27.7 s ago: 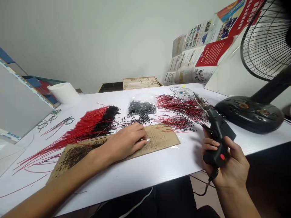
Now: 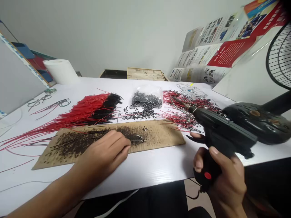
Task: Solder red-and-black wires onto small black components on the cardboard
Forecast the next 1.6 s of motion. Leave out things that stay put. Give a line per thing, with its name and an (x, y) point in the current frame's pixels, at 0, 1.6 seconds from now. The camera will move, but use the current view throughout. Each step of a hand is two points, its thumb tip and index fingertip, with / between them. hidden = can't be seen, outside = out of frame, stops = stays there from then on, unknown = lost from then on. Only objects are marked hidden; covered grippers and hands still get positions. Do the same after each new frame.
left hand: (128, 144)/(128, 151) (38, 160)/(44, 159)

